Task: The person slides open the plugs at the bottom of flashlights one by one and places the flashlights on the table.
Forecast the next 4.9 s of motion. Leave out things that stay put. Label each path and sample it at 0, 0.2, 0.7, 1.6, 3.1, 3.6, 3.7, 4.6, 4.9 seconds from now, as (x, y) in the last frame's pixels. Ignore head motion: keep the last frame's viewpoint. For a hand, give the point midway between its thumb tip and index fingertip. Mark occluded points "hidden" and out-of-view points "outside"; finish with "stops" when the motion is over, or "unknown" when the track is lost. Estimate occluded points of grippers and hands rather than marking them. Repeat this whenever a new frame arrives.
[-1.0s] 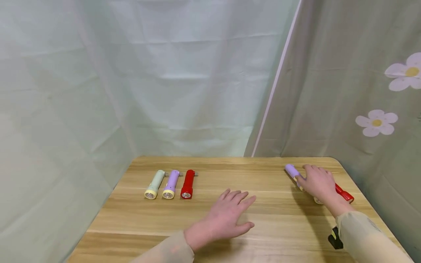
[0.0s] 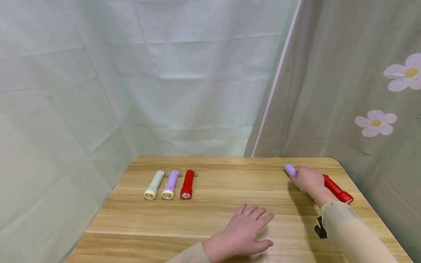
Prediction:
purple flashlight with yellow rim: (296, 176) (295, 175) (289, 178) (285, 180) (281, 178) (276, 177) (275, 177) (257, 181) (254, 182)
right hand: (288, 177) (287, 178) (282, 182) (282, 187) (275, 182) (269, 180) (267, 180) (250, 187) (246, 188)

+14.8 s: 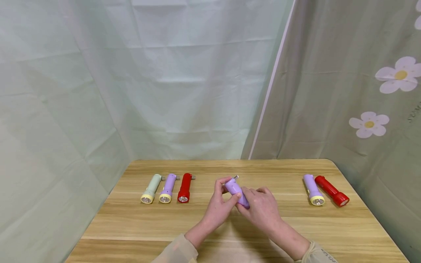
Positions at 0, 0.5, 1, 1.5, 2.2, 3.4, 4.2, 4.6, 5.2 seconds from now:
purple flashlight with yellow rim: (237, 193) (237, 193) (237, 193) (237, 193) (237, 192) (237, 191) (232, 189) (222, 189) (212, 187)
left hand: (229, 186) (229, 187) (229, 186) (229, 186) (229, 186) (227, 185) (224, 186) (214, 185) (205, 182)
right hand: (232, 197) (232, 197) (232, 198) (233, 199) (232, 199) (230, 199) (230, 198) (240, 198) (259, 198)

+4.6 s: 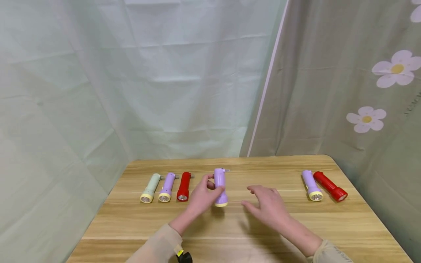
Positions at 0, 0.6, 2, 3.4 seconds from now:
purple flashlight with yellow rim: (220, 187) (211, 185) (208, 185) (206, 186)
left hand: (213, 183) (204, 181) (203, 180) (205, 170)
right hand: (239, 196) (258, 195) (274, 195) (295, 183)

